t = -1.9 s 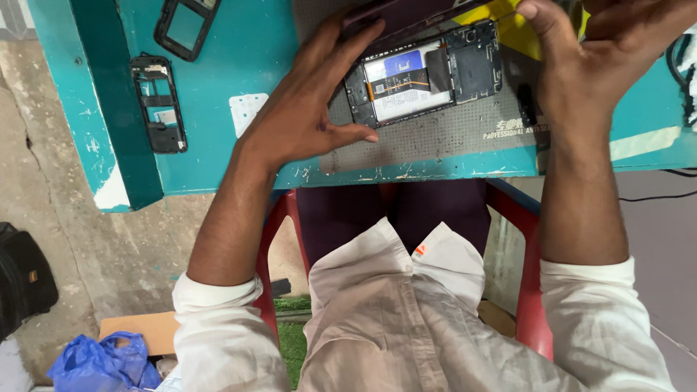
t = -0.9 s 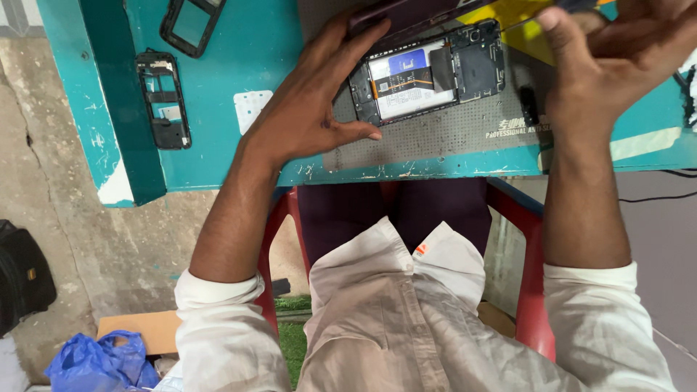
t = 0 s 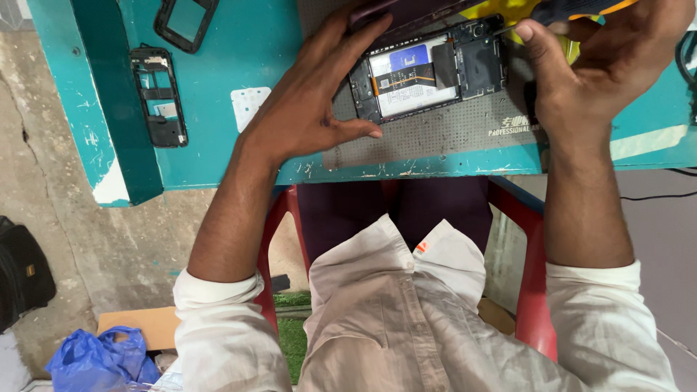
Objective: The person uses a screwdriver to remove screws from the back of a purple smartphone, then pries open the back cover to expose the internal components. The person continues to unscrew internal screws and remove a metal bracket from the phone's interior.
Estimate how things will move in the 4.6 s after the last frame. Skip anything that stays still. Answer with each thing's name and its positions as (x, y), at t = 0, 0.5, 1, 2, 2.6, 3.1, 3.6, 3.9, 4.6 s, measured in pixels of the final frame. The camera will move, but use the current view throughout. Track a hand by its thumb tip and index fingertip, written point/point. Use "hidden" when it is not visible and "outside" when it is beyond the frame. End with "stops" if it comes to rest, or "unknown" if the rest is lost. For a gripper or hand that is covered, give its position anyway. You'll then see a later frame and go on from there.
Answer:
screwdriver with black and orange handle: (558, 12) (557, 10) (543, 10) (531, 15) (521, 13) (520, 11) (523, 10) (546, 9) (532, 8)
right hand: (524, 27)/outside (524, 15)/outside (494, 26)/outside (538, 21)/outside (521, 24)/outside (526, 33)/outside (508, 34)/outside (527, 36)/outside (518, 34)/outside

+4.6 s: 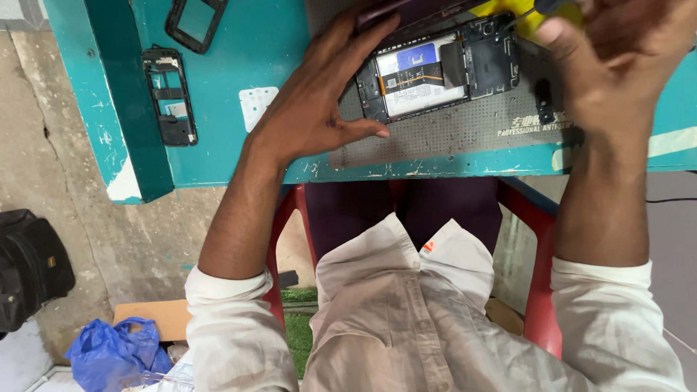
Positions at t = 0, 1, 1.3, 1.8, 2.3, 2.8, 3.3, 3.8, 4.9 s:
screwdriver with black and orange handle: (544, 5) (558, 7) (562, 8) (541, 10) (611, 26) (656, 37) (634, 57) hidden hidden
right hand: (530, 32)/outside (557, 23)/outside (548, 26)/outside (539, 28)/outside (546, 32)/outside (662, 50)/(683, 37) (622, 54)/(641, 12) (519, 38)/(513, 18) (531, 51)/(533, 41)

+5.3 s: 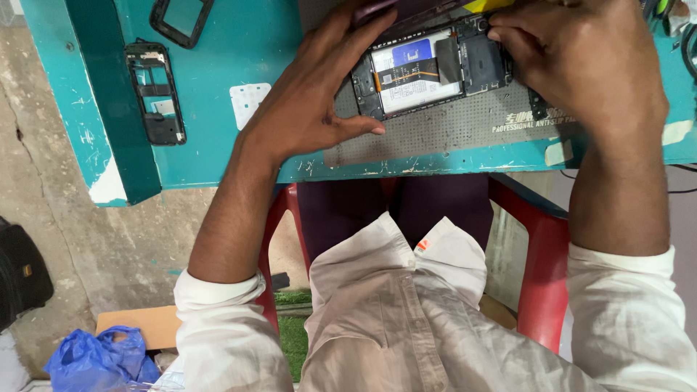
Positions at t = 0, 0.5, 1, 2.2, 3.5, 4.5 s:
right hand: (516, 45)/(511, 27) (517, 65)/(529, 63) (496, 84)/(506, 71) (465, 95)/(493, 34) (487, 87)/(493, 57) (478, 95)/(491, 59)

